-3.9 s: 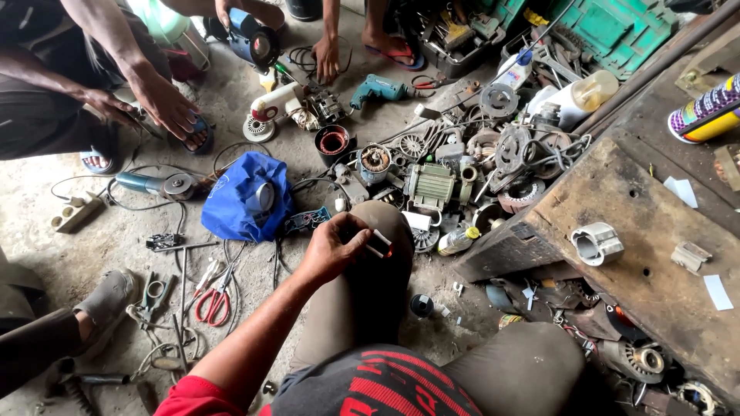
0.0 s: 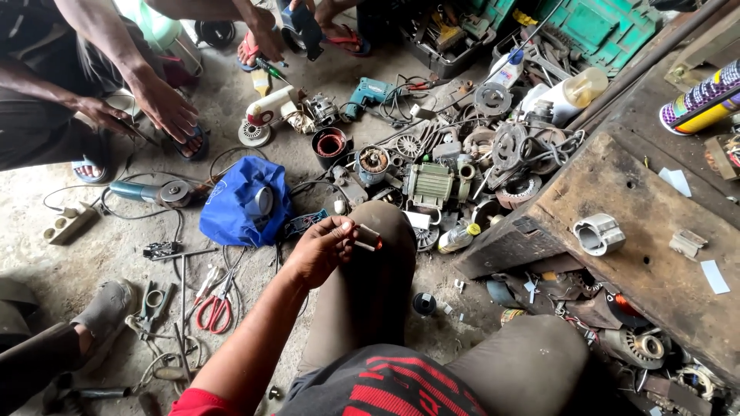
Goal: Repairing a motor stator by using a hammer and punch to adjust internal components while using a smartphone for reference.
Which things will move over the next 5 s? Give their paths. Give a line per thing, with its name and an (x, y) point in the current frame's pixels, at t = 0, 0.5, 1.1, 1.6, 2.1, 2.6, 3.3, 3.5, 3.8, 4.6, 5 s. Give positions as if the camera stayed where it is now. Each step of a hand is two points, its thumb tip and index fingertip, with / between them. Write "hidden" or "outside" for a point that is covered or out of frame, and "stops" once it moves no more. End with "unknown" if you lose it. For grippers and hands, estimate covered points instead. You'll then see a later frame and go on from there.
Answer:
copper wire coil with white insulation: (367, 238) (373, 241) (426, 243) stops
smartphone in a brown case: hidden hidden outside (736, 234) outside outside outside outside outside outside outside
left hand: (350, 222)/(350, 224) (364, 235)/(360, 229) (503, 277)/(518, 217) (658, 321)/(682, 235) (662, 299)/(679, 247) (493, 239)/(496, 207) outside outside (728, 338)/outside (683, 341)/outside (572, 257)/(615, 204)

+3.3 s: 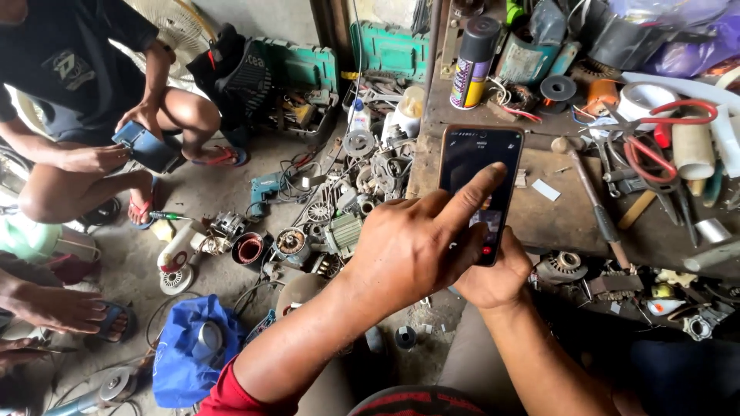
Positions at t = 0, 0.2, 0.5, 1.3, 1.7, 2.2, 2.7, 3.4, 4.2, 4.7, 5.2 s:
smartphone in a brown case: (480, 194) (483, 191) (479, 198) (469, 197) (487, 197) (490, 200) (489, 202) (497, 197) (498, 196) (488, 194) (483, 193)
left hand: (477, 227)/(487, 161) (470, 232)/(482, 154) (468, 261)/(489, 194) (471, 275)/(485, 214) (383, 263)/(375, 215) (291, 306)/(279, 277) (301, 308)/(293, 281) (306, 311)/(302, 282) (318, 310)/(314, 281) (321, 313)/(316, 285) (424, 309)/(432, 269)
right hand: (501, 227)/(477, 229) (507, 225)/(476, 213) (506, 232)/(475, 217) (497, 235)/(457, 205) (518, 232)/(462, 204) (516, 237)/(459, 210) (513, 240)/(464, 211) (517, 234)/(476, 204) (522, 232)/(474, 203) (517, 227)/(464, 202) (512, 226)/(460, 207)

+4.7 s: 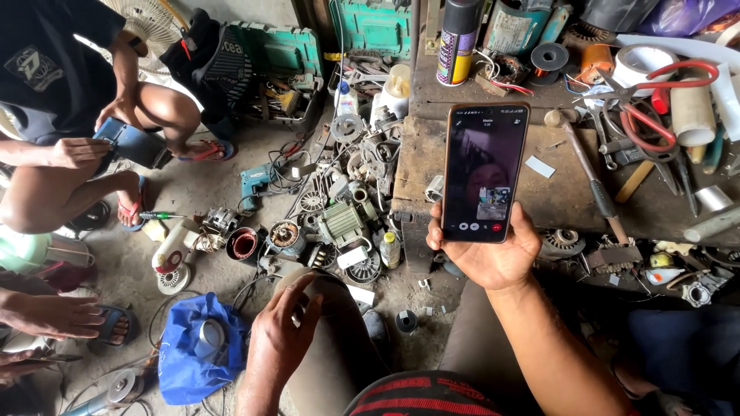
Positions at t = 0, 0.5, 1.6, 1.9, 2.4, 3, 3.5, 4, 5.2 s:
smartphone in a brown case: (484, 173) (479, 172) (489, 171) (490, 170) (494, 168) (494, 171) (511, 163) stops
left hand: (315, 303)/(309, 276) (420, 297)/(427, 256) (403, 303)/(409, 276) (403, 305)/(409, 277) (400, 306)/(404, 279) (402, 306)/(408, 280) (429, 305)/(436, 275) (456, 304)/(474, 253) (501, 287)/(510, 218)
right hand: (516, 207)/(458, 183) (511, 206)/(455, 188) (520, 206)/(458, 184) (522, 205)/(460, 183) (527, 202)/(464, 183) (527, 205)/(467, 180) (539, 201)/(479, 180) (540, 206)/(483, 183) (540, 208)/(477, 183)

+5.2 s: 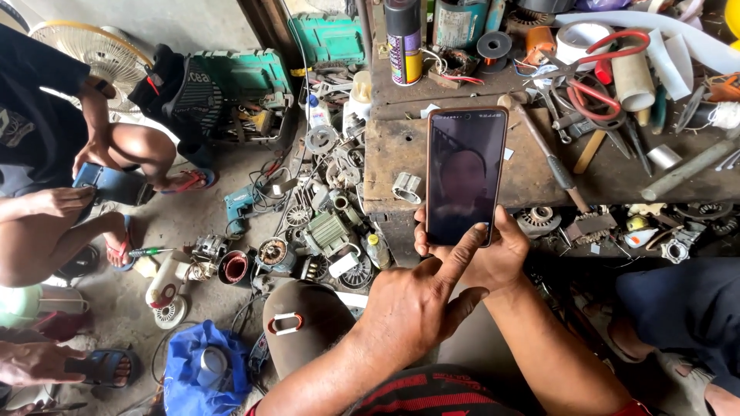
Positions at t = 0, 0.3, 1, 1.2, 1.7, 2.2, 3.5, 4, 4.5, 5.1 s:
left hand: (474, 291)/(472, 224) (475, 294)/(476, 232) (469, 306)/(474, 246) (472, 300)/(475, 241) (473, 301)/(477, 240) (471, 285)/(477, 228) (466, 294)/(475, 233) (447, 278)/(442, 223) (452, 288)/(449, 229) (490, 283)/(485, 204)
right hand: (500, 212)/(439, 195) (498, 209)/(442, 191) (500, 208)/(448, 189) (500, 210)/(447, 191) (501, 206)/(448, 189) (497, 212)/(436, 193) (502, 215)/(443, 193) (498, 215)/(448, 195) (504, 213)/(450, 192) (500, 219)/(455, 196)

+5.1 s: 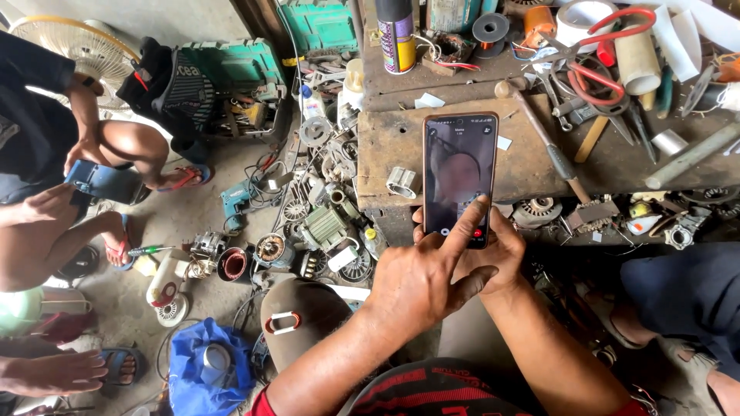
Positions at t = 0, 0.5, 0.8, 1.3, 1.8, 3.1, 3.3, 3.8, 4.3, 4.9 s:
left hand: (483, 275)/(477, 195) (468, 276)/(442, 199) (442, 283)/(415, 214) (398, 287)/(375, 228) (328, 295)/(310, 262) (425, 307)/(425, 265) (450, 310)/(457, 262) (468, 298)/(477, 244) stops
right hand: (493, 208)/(447, 187) (494, 212)/(448, 187) (493, 212)/(450, 191) (494, 209)/(437, 196) (493, 211)/(437, 198) (496, 208)/(438, 196) (497, 208)/(441, 196) stops

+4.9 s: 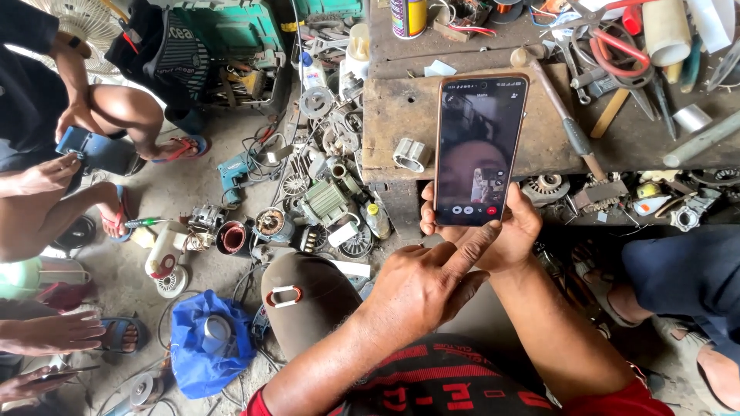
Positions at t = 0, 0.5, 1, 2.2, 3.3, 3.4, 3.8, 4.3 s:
smartphone in a brown case: (480, 151) (480, 152) (483, 151) (505, 148) (579, 119) (576, 122) (560, 134) (510, 147)
left hand: (478, 277)/(490, 222) (477, 279)/(491, 224) (466, 265)/(472, 204) (494, 287)/(514, 234) (492, 296)/(508, 250) (493, 295)/(510, 248) (503, 285)/(529, 234) (499, 277)/(529, 222)
right hand: (513, 187)/(455, 172) (512, 187)/(449, 176) (516, 188)/(449, 176) (535, 186)/(468, 174) (603, 176)/(519, 140) (599, 175)/(517, 140) (585, 184)/(514, 147) (546, 185)/(473, 175)

